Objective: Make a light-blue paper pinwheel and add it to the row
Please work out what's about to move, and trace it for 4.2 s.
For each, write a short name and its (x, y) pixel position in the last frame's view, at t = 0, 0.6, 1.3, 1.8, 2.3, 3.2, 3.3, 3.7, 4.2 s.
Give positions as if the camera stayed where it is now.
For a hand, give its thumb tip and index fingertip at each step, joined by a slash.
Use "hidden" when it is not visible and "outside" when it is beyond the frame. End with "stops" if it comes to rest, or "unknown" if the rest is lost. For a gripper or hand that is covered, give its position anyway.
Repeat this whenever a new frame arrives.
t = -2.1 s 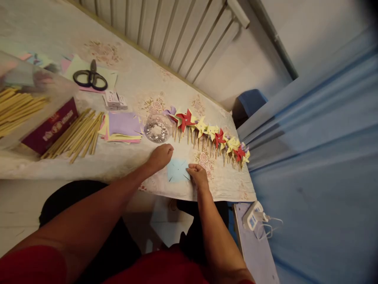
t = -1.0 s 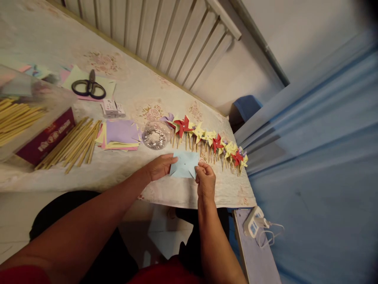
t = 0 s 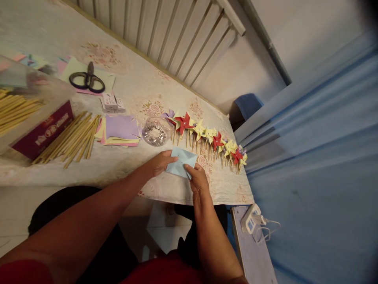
light-blue pinwheel paper: (181, 163) (181, 164) (194, 164) (191, 163) (188, 163) (185, 165) stops
left hand: (182, 159)/(184, 157) (183, 162)/(183, 161) (182, 164)/(184, 158) (183, 166)/(183, 164) (186, 160)/(182, 165) (182, 164)/(178, 165) stops
right hand: (184, 165)/(185, 162) (181, 164)/(183, 161) (194, 163)/(196, 158) (190, 163)/(192, 159) (187, 164)/(188, 161) (183, 167)/(183, 164) stops

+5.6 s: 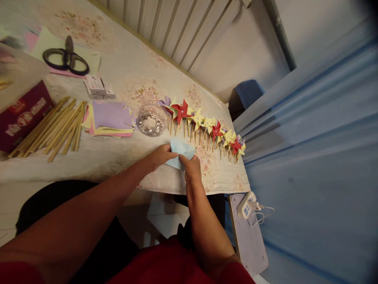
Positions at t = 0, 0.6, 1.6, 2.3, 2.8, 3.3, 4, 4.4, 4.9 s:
right hand: (179, 155)/(181, 152) (181, 161)/(183, 158) (180, 164)/(176, 162) (181, 159)/(179, 164) (180, 158)/(180, 163) (180, 159)/(180, 163) (180, 158)/(179, 163) (179, 158)/(179, 164) (193, 154)/(193, 155)

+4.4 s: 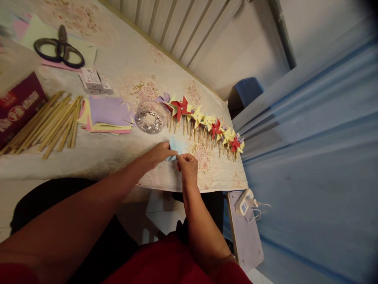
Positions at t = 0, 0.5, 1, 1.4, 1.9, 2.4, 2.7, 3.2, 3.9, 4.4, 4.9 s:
light-blue pinwheel paper: (177, 150) (177, 152) (181, 157) (180, 160) (185, 154) (181, 151) (179, 151) stops
left hand: (178, 154)/(178, 152) (179, 155)/(179, 153) (178, 163)/(181, 161) (176, 165)/(181, 164) (179, 144)/(179, 150) (181, 154)/(182, 152) (181, 153)/(180, 152) (180, 151)/(180, 149) (179, 152)/(179, 151) (179, 154)/(179, 154) (181, 154)/(180, 155)
right hand: (179, 155)/(179, 161) (193, 151)/(193, 153) (183, 157)/(184, 155) (180, 162)/(182, 163) (185, 154)/(184, 154) (181, 150)/(182, 152) (180, 151)/(180, 152) (185, 154)/(185, 151) (183, 163)/(180, 160) (180, 160)/(179, 162) (181, 156)/(182, 161)

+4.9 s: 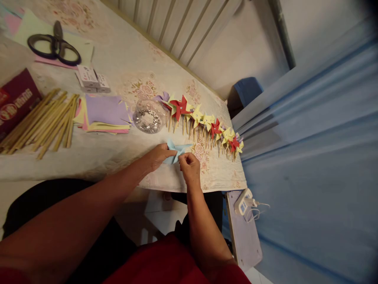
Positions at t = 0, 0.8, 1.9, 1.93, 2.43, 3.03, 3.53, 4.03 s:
light-blue pinwheel paper: (177, 151) (176, 150) (175, 151) (175, 151) (176, 151) (176, 153) (176, 157) (177, 160)
left hand: (180, 154)/(179, 155) (178, 154)/(178, 152) (178, 153)/(175, 153) (178, 153)/(175, 152) (178, 154)/(177, 153) (177, 157)/(177, 156) (176, 162)/(178, 162) (179, 161)/(177, 160)
right hand: (180, 156)/(181, 161) (182, 156)/(181, 161) (180, 155)/(180, 160) (180, 155)/(180, 160) (180, 154)/(180, 160) (186, 149)/(191, 140) (180, 159)/(179, 161) (180, 161)/(183, 163)

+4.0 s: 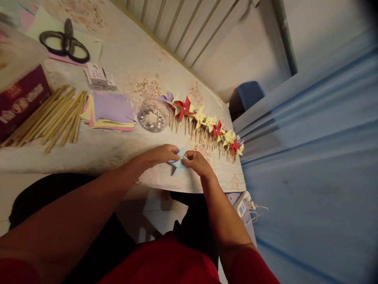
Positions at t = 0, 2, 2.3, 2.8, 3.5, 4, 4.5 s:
light-blue pinwheel paper: (180, 159) (179, 154) (179, 152) (179, 152) (178, 151) (179, 151) (176, 149)
right hand: (182, 161)/(185, 163) (181, 162)/(180, 159) (183, 158)/(180, 163) (181, 157)/(182, 162) (181, 157)/(181, 161) (180, 155)/(180, 161) (192, 161)/(189, 161)

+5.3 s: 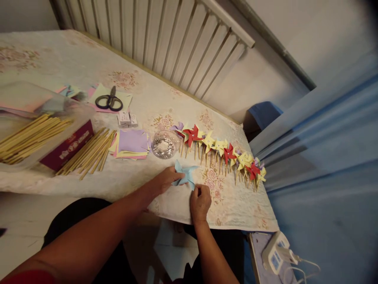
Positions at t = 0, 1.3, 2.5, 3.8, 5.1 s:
right hand: (199, 188)/(195, 188) (168, 148)/(167, 147) (204, 173)/(206, 178) (198, 191)/(194, 191) (199, 190)/(196, 191)

